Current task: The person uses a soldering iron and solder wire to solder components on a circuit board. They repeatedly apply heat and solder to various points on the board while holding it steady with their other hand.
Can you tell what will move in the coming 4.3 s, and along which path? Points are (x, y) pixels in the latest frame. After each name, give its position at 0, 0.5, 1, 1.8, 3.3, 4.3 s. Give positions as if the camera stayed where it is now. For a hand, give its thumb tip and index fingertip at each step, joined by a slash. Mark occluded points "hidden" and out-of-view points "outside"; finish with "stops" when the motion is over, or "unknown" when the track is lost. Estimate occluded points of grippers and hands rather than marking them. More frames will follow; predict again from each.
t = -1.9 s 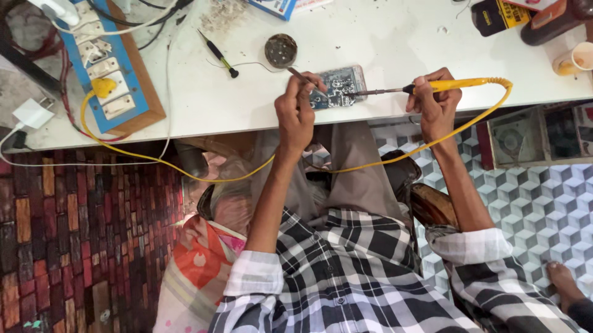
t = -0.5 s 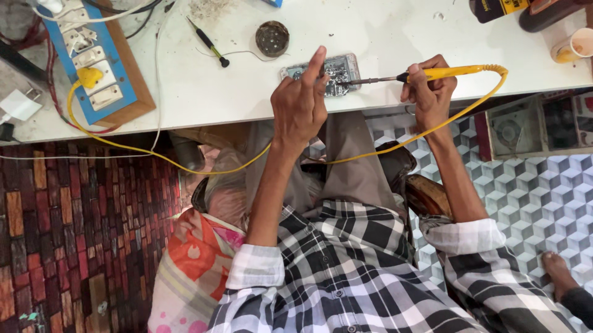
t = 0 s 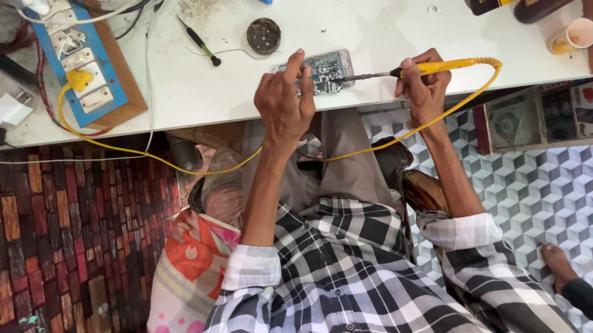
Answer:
left hand: (307, 68)/(299, 50) (309, 74)/(307, 53) (289, 76)/(278, 58) (292, 75)/(283, 56) (299, 76)/(288, 64) (296, 81)/(284, 68)
right hand: (407, 59)/(410, 70) (407, 59)/(410, 69) (406, 55)/(409, 66) (404, 57)/(407, 68) (416, 54)/(417, 65) (417, 53)/(416, 66)

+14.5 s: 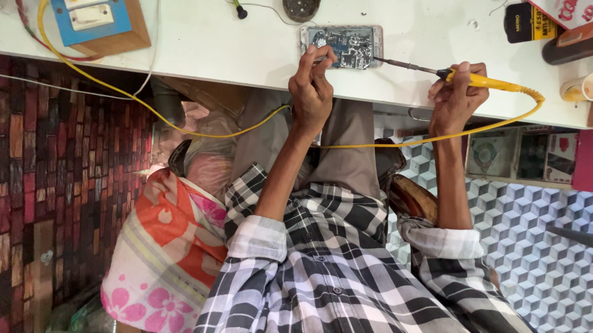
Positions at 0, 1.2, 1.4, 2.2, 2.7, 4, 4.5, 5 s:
yellow soldering iron: (453, 76) (451, 77) (449, 77) (449, 78) (443, 76) (440, 84) stops
metal tweezers: (321, 58) (320, 59) (322, 58) (324, 57) (328, 52) (319, 41) (322, 44) (318, 46)
left hand: (320, 63)/(312, 47) (319, 63)/(310, 47) (320, 62)/(311, 45) (323, 62)/(315, 43) (326, 58)/(324, 42) (317, 48)/(309, 17) (316, 50)/(316, 24) (313, 50)/(310, 23)
right hand: (468, 64)/(456, 75) (465, 66)/(454, 76) (463, 65)/(454, 75) (460, 68)/(453, 75) (450, 64)/(446, 73) (447, 71)/(447, 86) (445, 75)/(445, 90) (451, 74)/(446, 86)

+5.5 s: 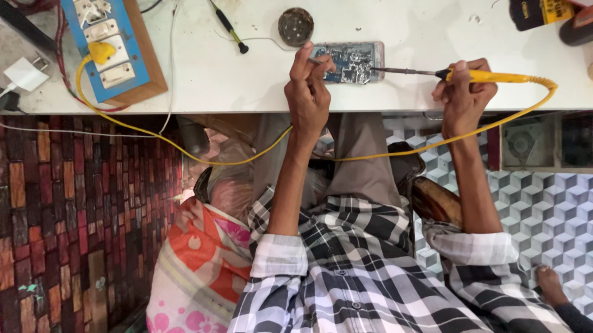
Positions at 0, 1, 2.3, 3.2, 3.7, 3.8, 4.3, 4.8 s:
left hand: (316, 66)/(307, 44) (313, 67)/(301, 46) (317, 71)/(306, 51) (425, 299)/(426, 266) (346, 168)/(335, 144) (335, 145)/(322, 125) (304, 115)/(293, 103) (313, 109)/(303, 97)
right hand: (463, 61)/(455, 75) (462, 59)/(454, 73) (463, 53)/(452, 67) (460, 56)/(458, 68) (454, 57)/(453, 72) (456, 59)/(455, 69) (466, 56)/(462, 69) (467, 68)/(467, 81)

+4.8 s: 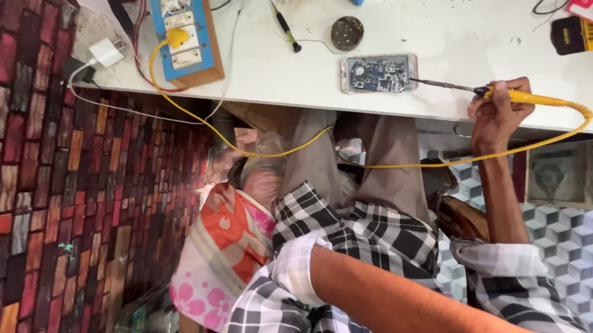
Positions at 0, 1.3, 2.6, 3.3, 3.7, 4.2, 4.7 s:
yellow soldering iron: (491, 93) (482, 74) (476, 83) (491, 79) (479, 85) (476, 82) (470, 80)
metal tweezers: hidden (364, 38) (374, 48) (373, 49) (361, 40) (359, 36) (361, 31)
left hand: (351, 99)/(342, 87) (359, 28)/(367, 28) (375, 35)/(378, 36) (373, 40)/(375, 44) (361, 40)/(365, 42) (360, 35)/(364, 36) (369, 41)/outside
right hand: (503, 76)/(501, 89) (488, 62)/(485, 73) (486, 65)/(475, 84) (498, 74)/(494, 74) (492, 69)/(485, 86) (490, 65)/(480, 81) (480, 66)/(473, 79)

